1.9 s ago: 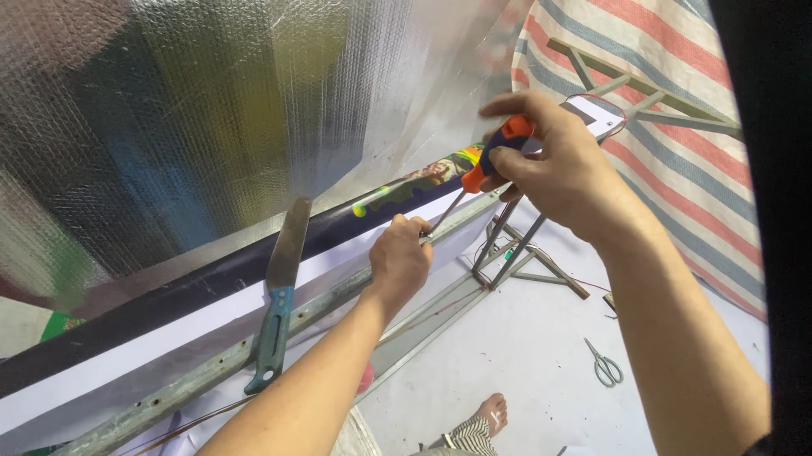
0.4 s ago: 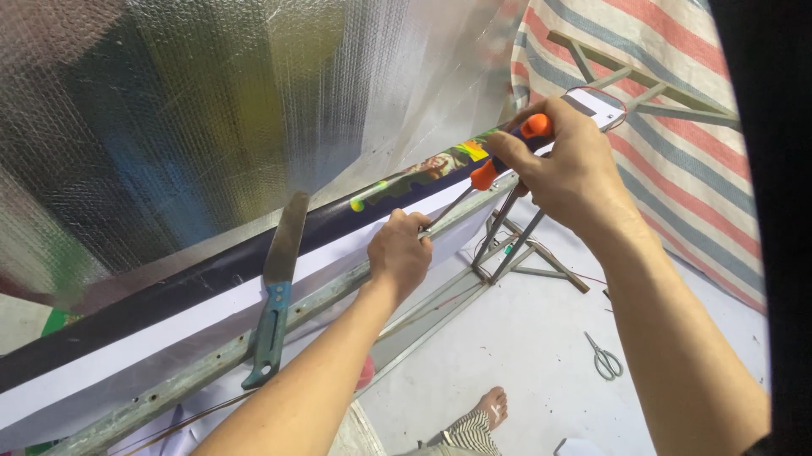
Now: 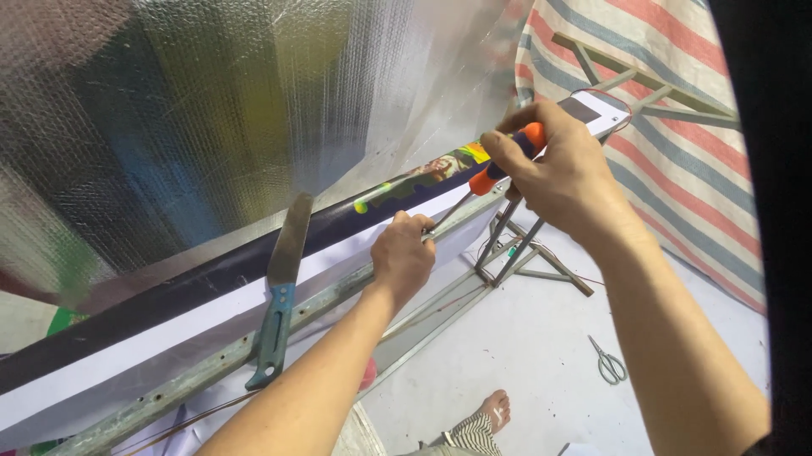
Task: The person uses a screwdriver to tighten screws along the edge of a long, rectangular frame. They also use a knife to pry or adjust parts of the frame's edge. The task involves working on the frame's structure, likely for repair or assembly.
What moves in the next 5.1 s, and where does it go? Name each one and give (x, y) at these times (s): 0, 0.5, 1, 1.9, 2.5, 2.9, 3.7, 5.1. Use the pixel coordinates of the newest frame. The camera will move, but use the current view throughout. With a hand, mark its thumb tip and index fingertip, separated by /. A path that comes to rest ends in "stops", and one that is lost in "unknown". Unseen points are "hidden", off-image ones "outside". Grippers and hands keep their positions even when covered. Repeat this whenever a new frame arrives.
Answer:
right hand: (486, 138)/(507, 131) (486, 144)/(490, 107) (493, 164)/(488, 122) (498, 170)/(481, 117) (488, 149)/(508, 143) (496, 143)/(509, 140) (505, 141)/(522, 148) (491, 164)/(504, 150)

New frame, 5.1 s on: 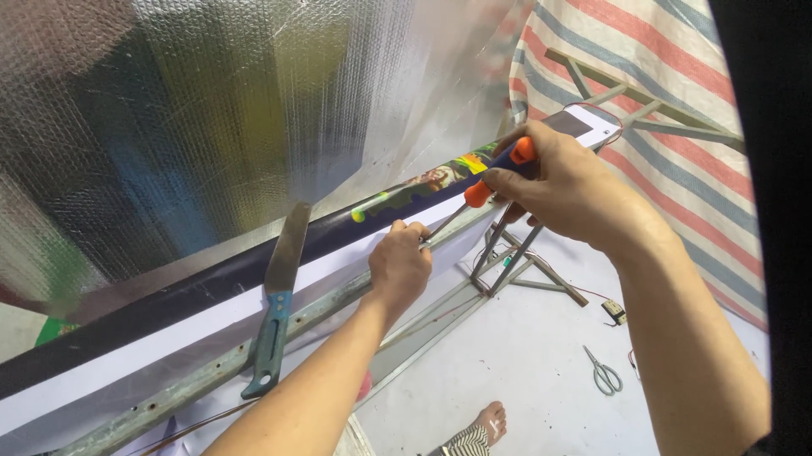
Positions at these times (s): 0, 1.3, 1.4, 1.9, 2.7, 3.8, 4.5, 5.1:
orange and navy screwdriver: (478, 194) (492, 200) (488, 199) (518, 205) (557, 308) (547, 256) (561, 250) (545, 240)
knife with teal handle: (278, 295) (278, 295) (278, 295) (278, 295) (278, 295) (265, 279) (380, 339) (400, 346)
left hand: (419, 252)/(426, 235) (413, 250)/(419, 235) (413, 251)/(417, 236) (411, 257)/(414, 244) (417, 252)/(409, 240) (277, 289)/(263, 277) (392, 309)/(382, 322) (401, 306)/(409, 339)
right hand: (488, 176)/(501, 163) (496, 156)/(518, 167) (489, 176)/(514, 146) (540, 163)/(550, 194) (569, 331)/(568, 335) (566, 276)/(557, 279) (580, 270)/(575, 277) (574, 254)/(573, 269)

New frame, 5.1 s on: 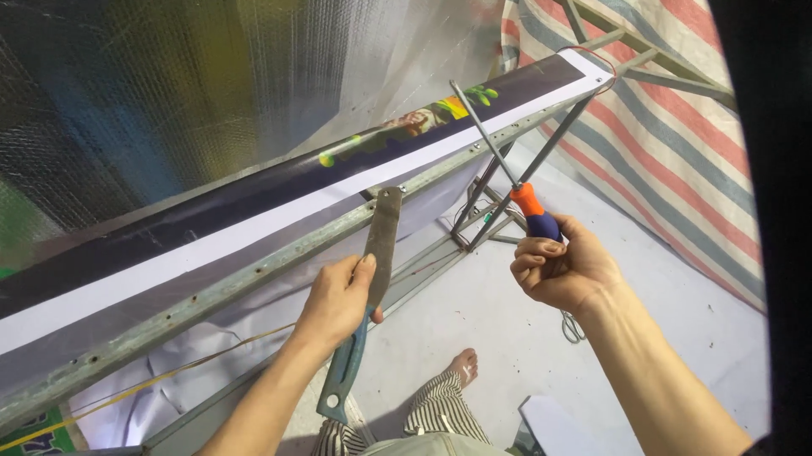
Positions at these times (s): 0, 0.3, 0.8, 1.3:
orange and navy screwdriver: (525, 199) (511, 190) (479, 149) (445, 114)
right hand: (554, 213)/(551, 228) (566, 160)/(563, 188) (509, 98)/(515, 110) (454, 80)/(454, 44)

